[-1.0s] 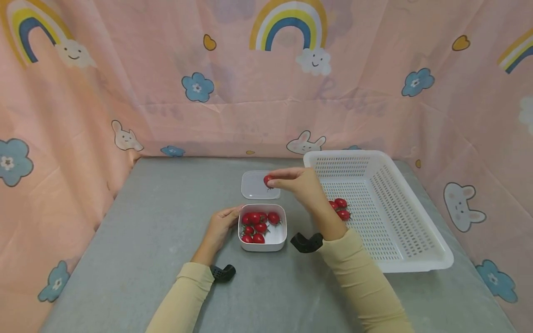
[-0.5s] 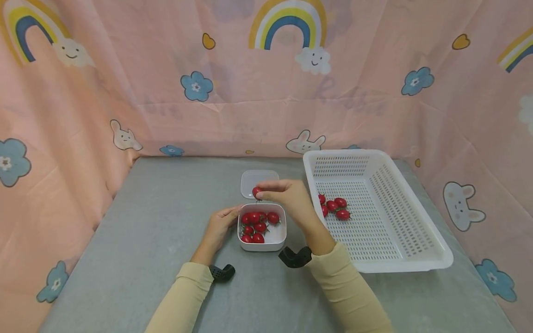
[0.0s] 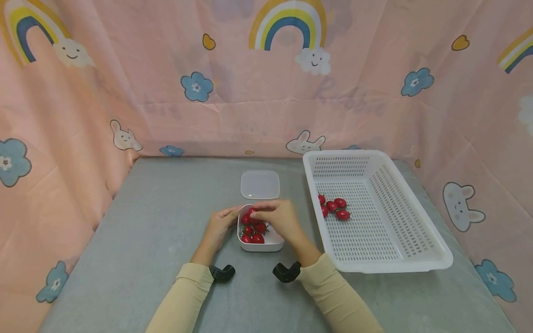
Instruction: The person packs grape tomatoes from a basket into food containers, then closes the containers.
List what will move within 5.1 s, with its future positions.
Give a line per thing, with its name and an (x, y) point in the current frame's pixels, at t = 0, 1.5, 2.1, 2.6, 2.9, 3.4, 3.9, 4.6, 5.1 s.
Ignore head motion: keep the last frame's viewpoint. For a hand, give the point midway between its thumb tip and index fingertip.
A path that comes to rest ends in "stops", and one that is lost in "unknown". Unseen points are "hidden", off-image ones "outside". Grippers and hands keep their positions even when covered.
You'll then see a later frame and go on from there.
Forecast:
red grape tomato: (252, 214) (250, 225) stops
right hand: (260, 209) (255, 226) (261, 205) (296, 173) (327, 164) (344, 173) (346, 182) (347, 195) (346, 190)

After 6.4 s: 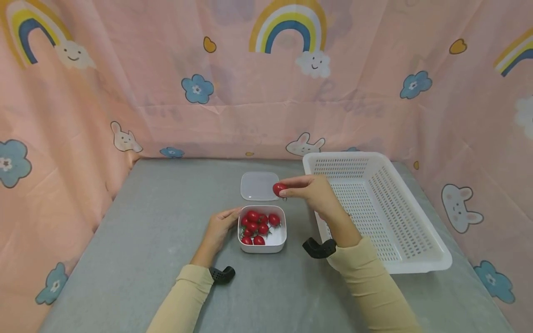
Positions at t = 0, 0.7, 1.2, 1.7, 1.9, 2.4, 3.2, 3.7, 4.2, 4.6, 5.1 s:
red grape tomato: (280, 190) (255, 210) (249, 227) (249, 231) stops
right hand: (288, 186) (264, 206) (258, 224) (256, 230) (256, 231) (256, 229) (289, 186) (326, 178) (342, 194) (346, 204) (346, 212)

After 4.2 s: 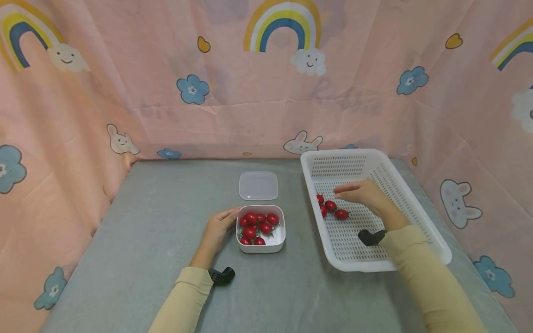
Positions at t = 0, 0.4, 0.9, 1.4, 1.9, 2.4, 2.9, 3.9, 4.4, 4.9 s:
red grape tomato: (341, 215) (341, 215) (341, 214) (341, 192) (313, 182) (284, 191) (266, 202) (258, 226) (261, 233) (261, 234)
right hand: (341, 192) (345, 202) (345, 210) (347, 188) (321, 177) (292, 187) (274, 199) (265, 224) (267, 220) (287, 187)

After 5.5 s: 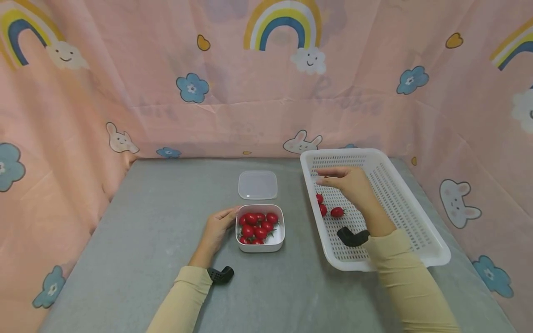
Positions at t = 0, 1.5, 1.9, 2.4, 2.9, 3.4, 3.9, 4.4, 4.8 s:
red grape tomato: (337, 213) (337, 213) (337, 213) (335, 197) (316, 182) (286, 185) (272, 191) (264, 198) (262, 209)
right hand: (324, 175) (339, 205) (340, 210) (340, 196) (323, 178) (293, 183) (280, 189) (272, 195) (270, 205)

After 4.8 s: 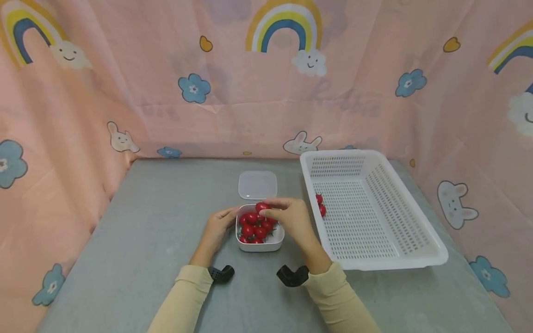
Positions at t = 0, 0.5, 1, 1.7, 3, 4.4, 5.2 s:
red grape tomato: (262, 208) (264, 217) (264, 219) (265, 223) stops
red grape tomato: (319, 199) (319, 199) (319, 199) (319, 199) (319, 199) (319, 198) (323, 180)
right hand: (270, 205) (271, 213) (269, 215) (271, 206) (331, 177) (322, 197) (330, 177)

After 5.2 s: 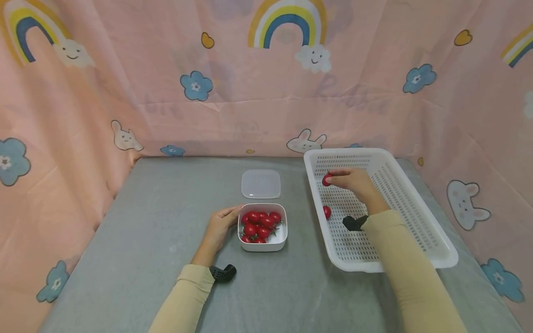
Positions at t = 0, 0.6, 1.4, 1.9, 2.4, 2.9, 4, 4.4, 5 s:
red grape tomato: (327, 179) (308, 172) (264, 199) (258, 213) (257, 215) stops
right hand: (334, 176) (316, 167) (272, 193) (267, 207) (265, 210) (264, 214) (322, 180) (336, 188) (338, 200)

